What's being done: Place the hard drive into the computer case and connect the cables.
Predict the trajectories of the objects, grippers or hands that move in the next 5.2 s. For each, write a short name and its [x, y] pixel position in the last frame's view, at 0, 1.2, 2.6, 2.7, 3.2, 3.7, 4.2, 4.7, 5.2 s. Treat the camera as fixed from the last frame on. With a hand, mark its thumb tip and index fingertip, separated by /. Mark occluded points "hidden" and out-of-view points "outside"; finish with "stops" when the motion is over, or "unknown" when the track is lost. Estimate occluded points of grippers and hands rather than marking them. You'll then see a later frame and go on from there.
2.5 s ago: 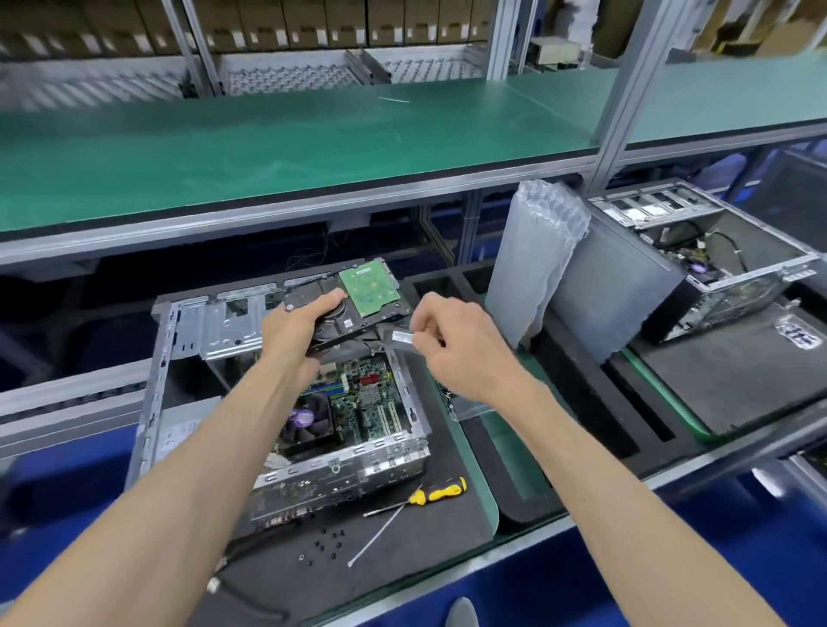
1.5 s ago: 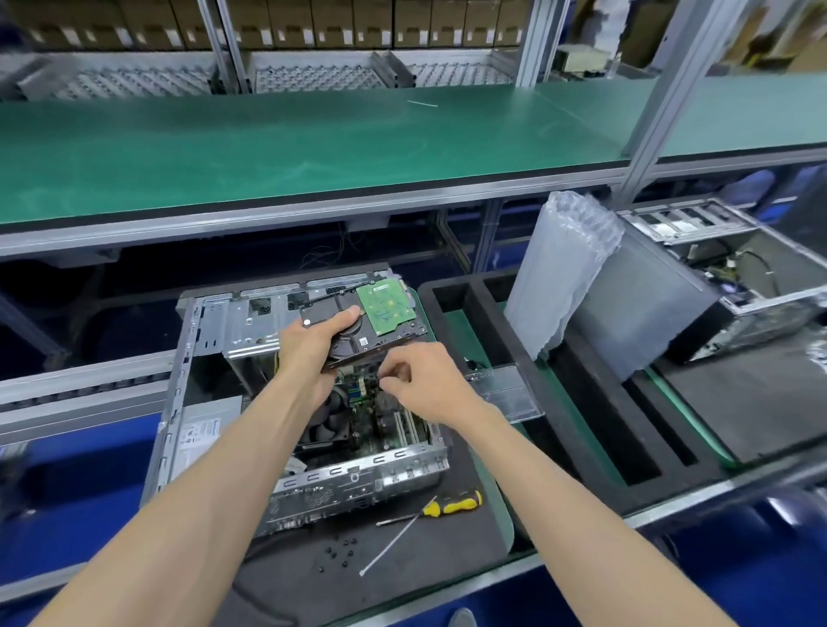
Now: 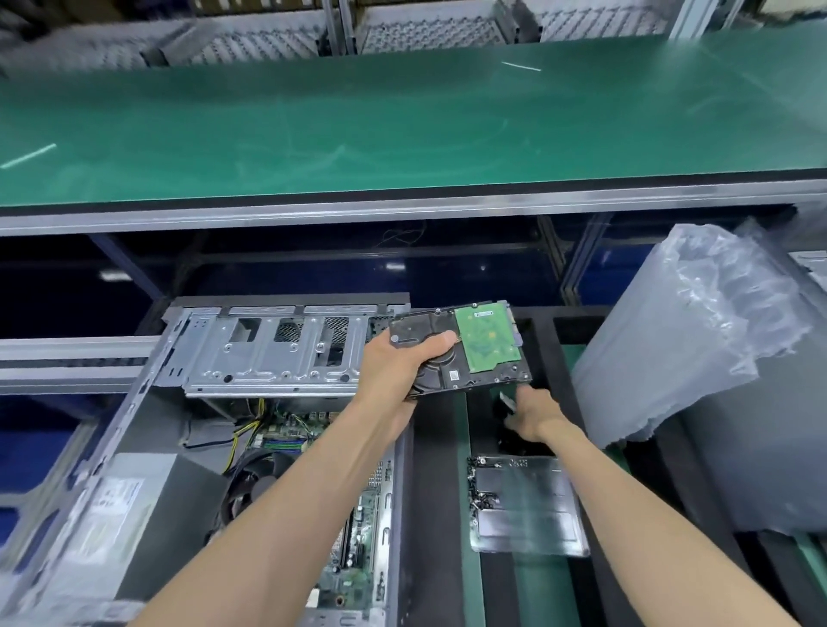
hard drive with green circuit board: [460, 348] [156, 439] [320, 459] [321, 453] [336, 415] [326, 412] [341, 413] stops
black cooling fan with purple hub: [262, 489] [262, 489] [262, 489] [262, 489] [262, 489] [262, 489] [253, 519] [270, 512] [221, 504]
black cable with white tag: [507, 405] [205, 536] hidden hidden hidden hidden [272, 479] [319, 449] [331, 478]
left hand: [455, 341]/[437, 331] [172, 421]/[197, 395] [282, 465]/[280, 428] [280, 465]/[290, 420] [268, 468]/[291, 442] [279, 463]/[292, 432] [263, 462]/[268, 433] [274, 541]/[265, 453] [199, 475]/[201, 467]
right hand: [509, 417]/[522, 403] [210, 565]/[218, 500] [325, 466]/[370, 453] [328, 458]/[378, 446] [341, 404]/[381, 404] [337, 427]/[363, 403] [272, 490]/[294, 493] [304, 465]/[352, 438] [342, 492]/[335, 511]

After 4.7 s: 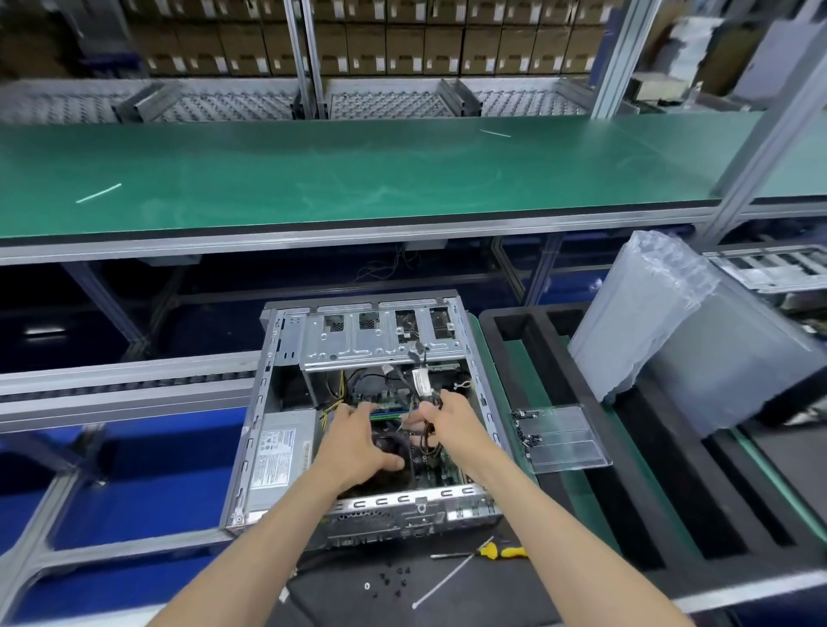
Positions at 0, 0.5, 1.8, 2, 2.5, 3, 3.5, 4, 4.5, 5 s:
black cooling fan with purple hub: [381, 455] [360, 439] [360, 451] [369, 473] [386, 442] stops
black cable with white tag: [424, 394] [435, 414] [416, 445] [411, 444] hidden hidden hidden hidden hidden [442, 435]
left hand: [405, 461]/[374, 408] [351, 411]/[356, 402] [378, 427]/[393, 415] [397, 463]/[406, 438] [398, 487]/[410, 492] [404, 447]/[407, 444] [398, 440]/[405, 438] [457, 423]/[466, 400] [527, 406]/[529, 409] [541, 423]/[532, 405]
right hand: [421, 401]/[442, 388] [442, 426]/[446, 434] [417, 426]/[405, 419] [425, 432]/[403, 424] [422, 453]/[402, 459] [423, 443]/[405, 446] [429, 433]/[414, 433] [477, 422]/[465, 407] [582, 430]/[571, 424] [544, 416]/[531, 410]

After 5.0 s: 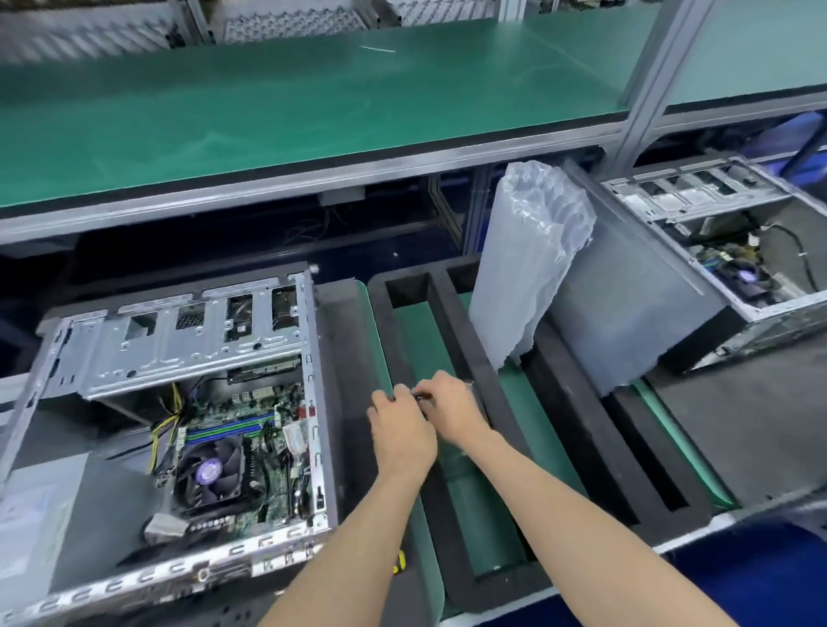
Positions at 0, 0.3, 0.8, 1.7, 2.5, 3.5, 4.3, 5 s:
left hand: [410, 416]/[404, 394] [390, 433]/[397, 410] [389, 429]/[394, 411] [389, 445]/[387, 428] [388, 445]/[386, 427] stops
right hand: [424, 400]/[412, 394] [431, 399]/[423, 400] [422, 428]/[417, 426] [407, 415]/[400, 418] [397, 409]/[391, 411] [398, 395]/[406, 412] [402, 410]/[399, 412] [426, 384]/[430, 385]

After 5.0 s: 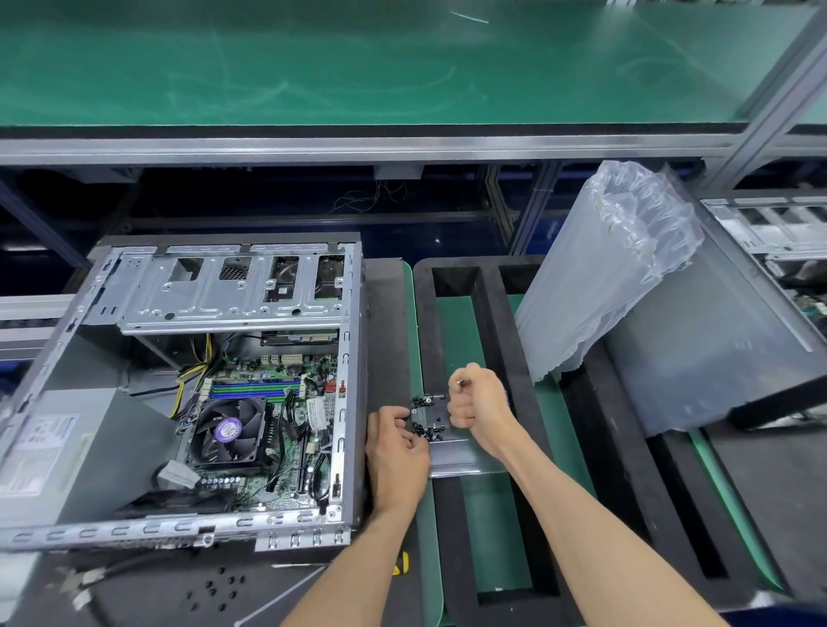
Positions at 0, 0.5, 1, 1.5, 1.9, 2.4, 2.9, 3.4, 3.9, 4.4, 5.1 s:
clear plastic screw tray: [463, 434] [463, 434] [463, 434] [463, 434] [463, 434] [463, 434] [466, 435] [463, 447] [475, 464] [488, 502] [472, 521]
left hand: [411, 439]/[409, 414] [408, 439]/[411, 419] [409, 440]/[411, 417] [408, 441]/[411, 419] [409, 441]/[412, 418] [409, 440]/[413, 420] [410, 441]/[414, 418] [403, 436]/[399, 399] [413, 438]/[417, 415] [434, 454]/[440, 452] [410, 469]/[425, 456]
right hand: [461, 385]/[466, 388] [435, 424]/[426, 424] [445, 419]/[432, 414] [434, 421]/[422, 416] [428, 421]/[424, 425] [457, 402]/[474, 400] [467, 393]/[460, 385] [469, 397]/[458, 402] [491, 416]/[496, 420] [525, 464]/[531, 474] [519, 503]/[529, 532]

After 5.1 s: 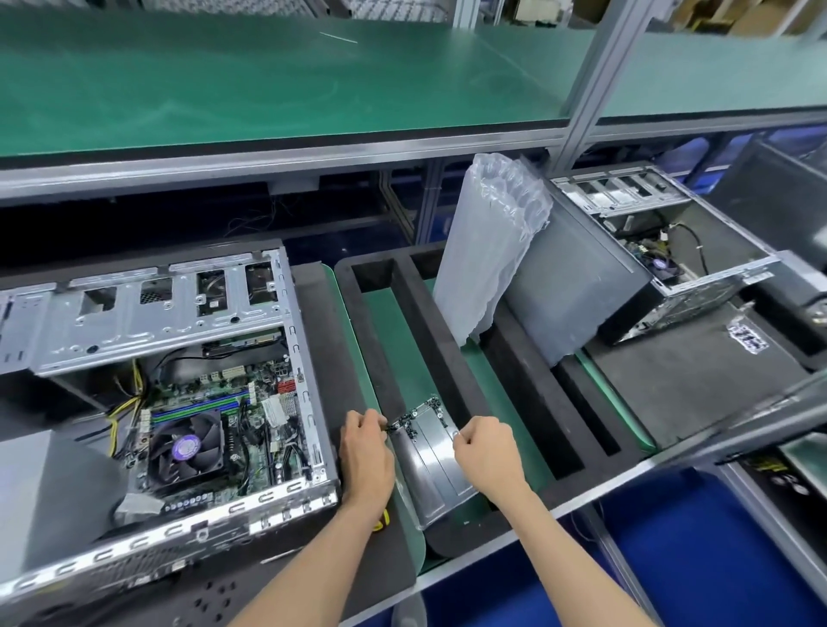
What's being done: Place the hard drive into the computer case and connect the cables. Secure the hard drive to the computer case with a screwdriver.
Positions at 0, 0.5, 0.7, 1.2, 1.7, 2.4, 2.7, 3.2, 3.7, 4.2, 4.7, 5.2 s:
open metal computer case: [158, 414] [158, 414] [158, 414] [158, 414] [158, 414] [147, 423] [156, 401] [157, 356] [133, 368] stops
clear plastic screw tray: [434, 462] [432, 466] [433, 467] [433, 469] [418, 472] stops
yellow-handled screwdriver: [380, 521] [380, 521] [380, 521] [380, 521] [380, 521] [380, 521] [380, 521] [380, 521] [380, 521] [380, 521] [336, 529] [322, 409]
handful of small silver screws: hidden hidden hidden hidden hidden hidden hidden hidden [208, 425] [179, 476] [166, 475] [162, 476]
left hand: [372, 437]/[383, 423] [375, 444]/[385, 414] [376, 443]/[386, 415] [377, 446]/[384, 405] [387, 496]/[401, 472] [213, 514]/[175, 528] [224, 475]/[185, 497] [220, 411]/[183, 433] [144, 389]/[212, 379] [154, 421]/[193, 395] [102, 428]/[198, 392] [58, 432]/[194, 384]
right hand: [468, 436]/[480, 452] [467, 455]/[470, 453] [467, 461]/[475, 453] [466, 444]/[476, 454] [412, 468]/[413, 476] [305, 420]/[330, 436] [306, 390]/[325, 407] [291, 345]/[310, 358] [174, 415]/[155, 430] [131, 450]/[114, 452] [338, 544]/[318, 530] [296, 448]/[294, 456]

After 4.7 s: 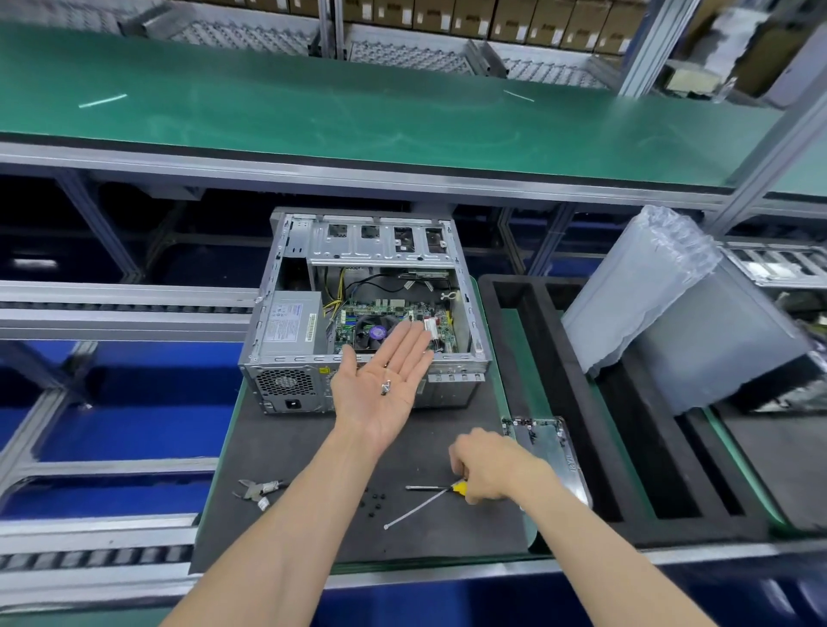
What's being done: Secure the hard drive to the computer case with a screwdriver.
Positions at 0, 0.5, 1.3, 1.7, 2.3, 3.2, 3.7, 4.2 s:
yellow-handled screwdriver: [459, 487] [478, 380] [444, 362] [580, 370] [546, 416] [544, 399] [529, 329] [584, 435]
handful of small silver screws: [385, 385] [386, 384] [429, 390] [451, 393] [467, 425] [452, 438] hidden hidden
left hand: [354, 341]/[419, 334] [338, 334]/[417, 327] [386, 311]/[462, 309] [442, 332]/[494, 347] [470, 377]/[502, 385] [470, 396]/[490, 403] [495, 348]/[503, 349] [454, 371]/[467, 366]
right hand: [477, 489]/[460, 474] [471, 397]/[471, 401] [430, 356]/[443, 362] [553, 372]/[555, 384] [539, 428]/[531, 429] [529, 409]/[527, 414] [495, 348]/[499, 349] [581, 453]/[584, 458]

